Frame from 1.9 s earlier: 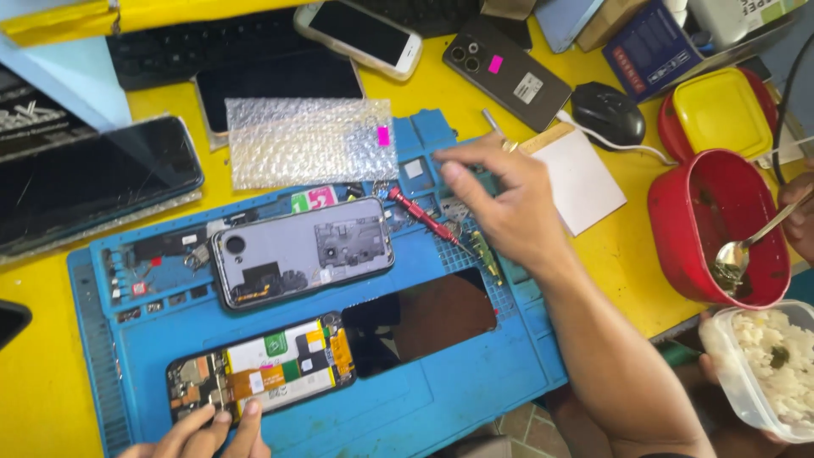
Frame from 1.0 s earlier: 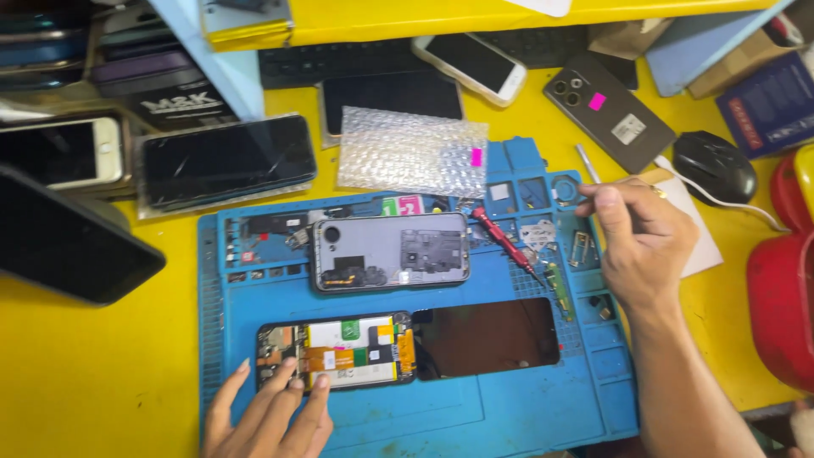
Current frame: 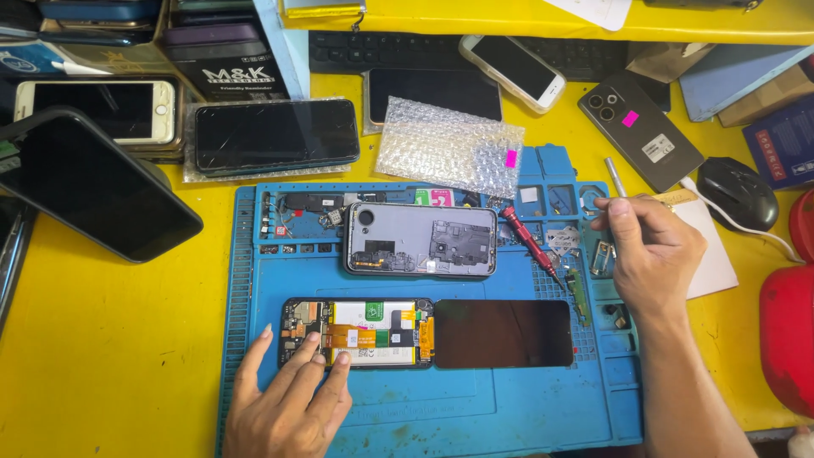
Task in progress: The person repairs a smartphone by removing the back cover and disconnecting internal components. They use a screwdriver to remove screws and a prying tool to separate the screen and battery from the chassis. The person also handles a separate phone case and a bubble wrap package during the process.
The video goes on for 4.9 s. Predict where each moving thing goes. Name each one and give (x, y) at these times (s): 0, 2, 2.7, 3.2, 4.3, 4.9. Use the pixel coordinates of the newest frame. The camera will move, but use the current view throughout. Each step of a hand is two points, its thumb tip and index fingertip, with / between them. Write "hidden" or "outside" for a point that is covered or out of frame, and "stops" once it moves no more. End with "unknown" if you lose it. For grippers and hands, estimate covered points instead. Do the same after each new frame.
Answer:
black smartphone in a black case: (94, 184) (94, 184) (94, 184) (94, 184) (53, 219) outside
right hand: (616, 198)/(600, 209) (655, 185)/(634, 188) (651, 149)/(631, 162) (638, 171)/(623, 174) unknown

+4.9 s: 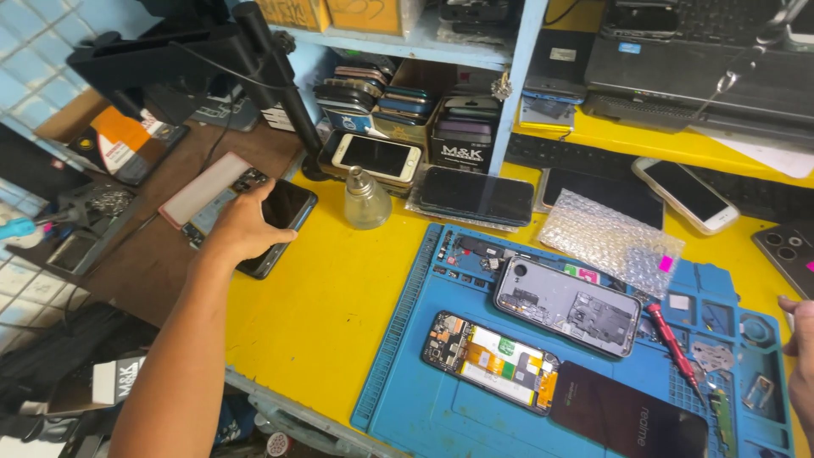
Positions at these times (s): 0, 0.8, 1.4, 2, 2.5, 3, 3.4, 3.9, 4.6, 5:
left hand: (292, 235)/(270, 179) (491, 264)/(501, 237) (484, 247)/(492, 263) (434, 259)/(452, 270) (478, 241)/(488, 234) (458, 244)/(494, 236) (460, 250)/(496, 241) (466, 254)/(497, 242) (422, 250)/(452, 229) (441, 237)/(458, 239)
right hand: (802, 307)/(784, 312) (796, 306)/(778, 307) outside/(776, 323) (793, 333)/(779, 314) (781, 343)/(765, 337) stops

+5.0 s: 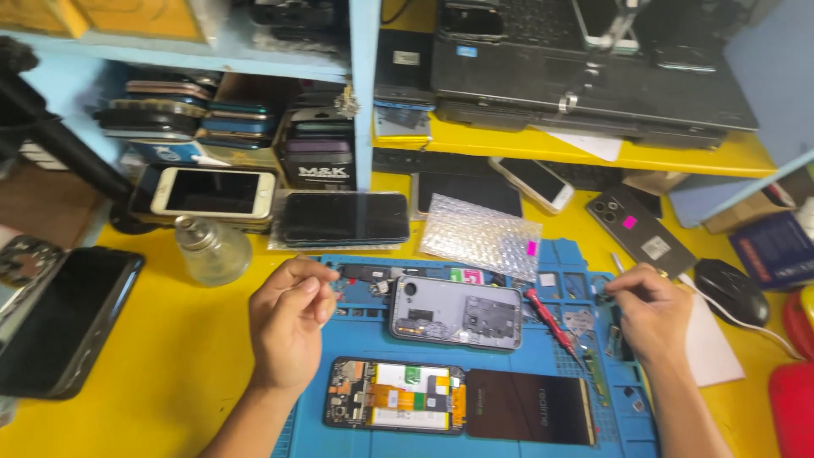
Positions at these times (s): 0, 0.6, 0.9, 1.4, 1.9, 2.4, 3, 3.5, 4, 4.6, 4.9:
left hand: (312, 286)/(332, 281) (316, 282)/(340, 281) (310, 279)/(333, 277) (395, 319)/(393, 279) (415, 349)/(407, 264) (416, 346)/(409, 267) (363, 308)/(404, 289) (361, 307)/(400, 287) (361, 304)/(397, 284) (383, 299)/(397, 283) (382, 295)/(393, 282)

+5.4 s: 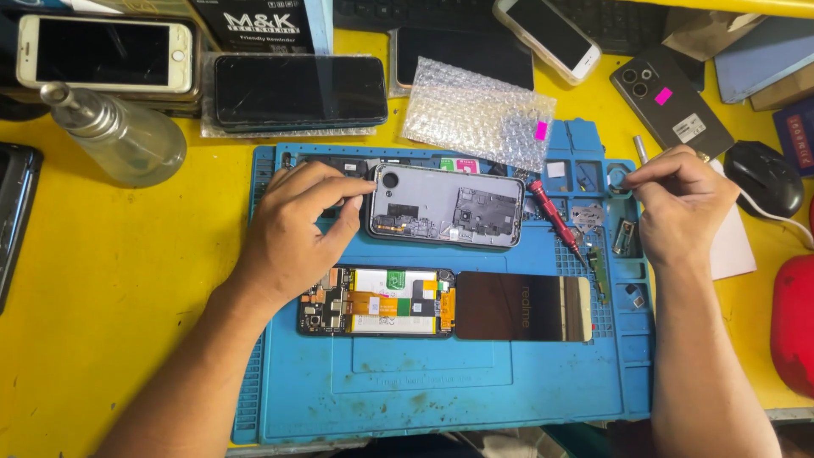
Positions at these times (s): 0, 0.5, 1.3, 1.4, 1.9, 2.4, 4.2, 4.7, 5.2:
black smartphone in a black case: (11, 214) (11, 214) (11, 214) (11, 214) (11, 214) (11, 214) outside (195, 270) (253, 234)
left hand: (354, 201)/(369, 190) (348, 196)/(362, 187) (351, 200)/(363, 191) (351, 202)/(361, 192) (350, 203)/(360, 194) (326, 187)/(337, 176) (3, 268)/outside (186, 322)/(98, 264) (238, 293)/(162, 246)

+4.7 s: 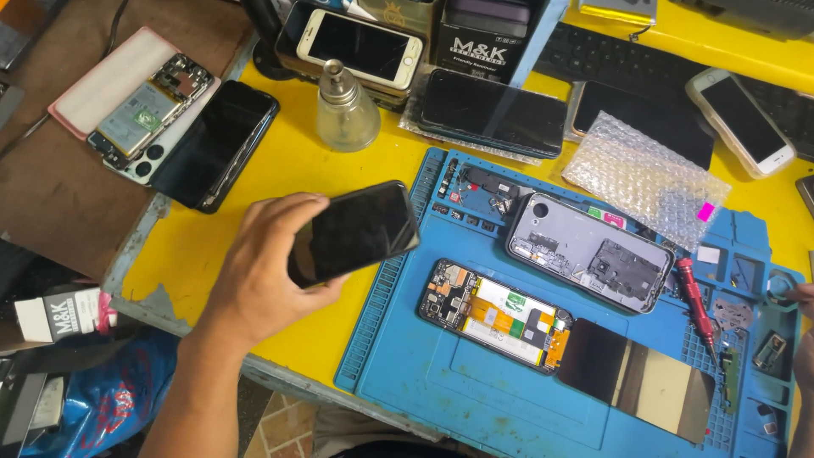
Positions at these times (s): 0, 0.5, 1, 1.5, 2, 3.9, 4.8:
black smartphone in a black case: (352, 233) (412, 221) (427, 213) (444, 223) (436, 211) (363, 206) (363, 206)
left hand: (344, 270)/(319, 202) (395, 262)/(378, 204) (404, 250)/(383, 194) (414, 252)/(400, 209) (412, 233)/(393, 193) (352, 279)/(335, 239) (386, 282)/(383, 259)

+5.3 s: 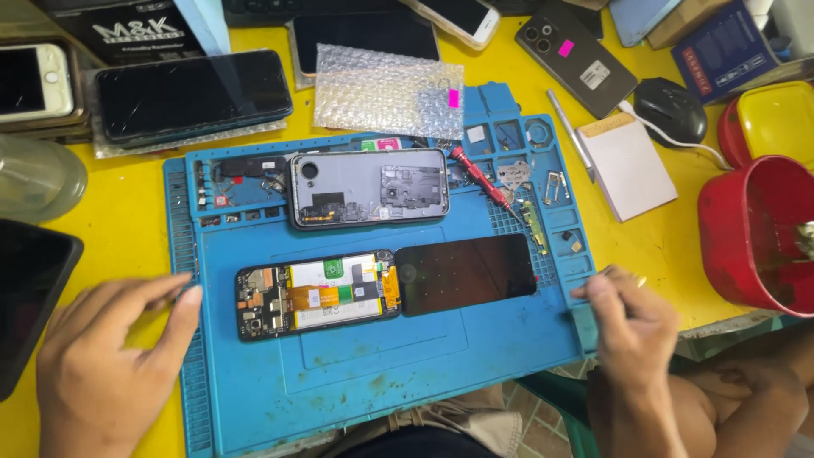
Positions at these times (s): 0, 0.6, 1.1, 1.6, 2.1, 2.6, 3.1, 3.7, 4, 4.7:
left hand: (189, 290)/(185, 280) (246, 196)/(245, 197) (244, 201)/(242, 196) (245, 205)/(243, 196) (245, 205)/(243, 196) (243, 204)/(241, 195) (242, 204)/(239, 193) (238, 202)/(236, 193) (243, 210)/(242, 203) (264, 264)/(261, 258)
right hand: (592, 280)/(573, 295) (553, 101)/(536, 123) (570, 103)/(548, 126) (570, 104)/(548, 129) (568, 105)/(547, 126) (570, 105)/(547, 128) (566, 105)/(547, 128) (569, 104)/(548, 128) (567, 106)/(549, 128) (553, 116)/(552, 161)

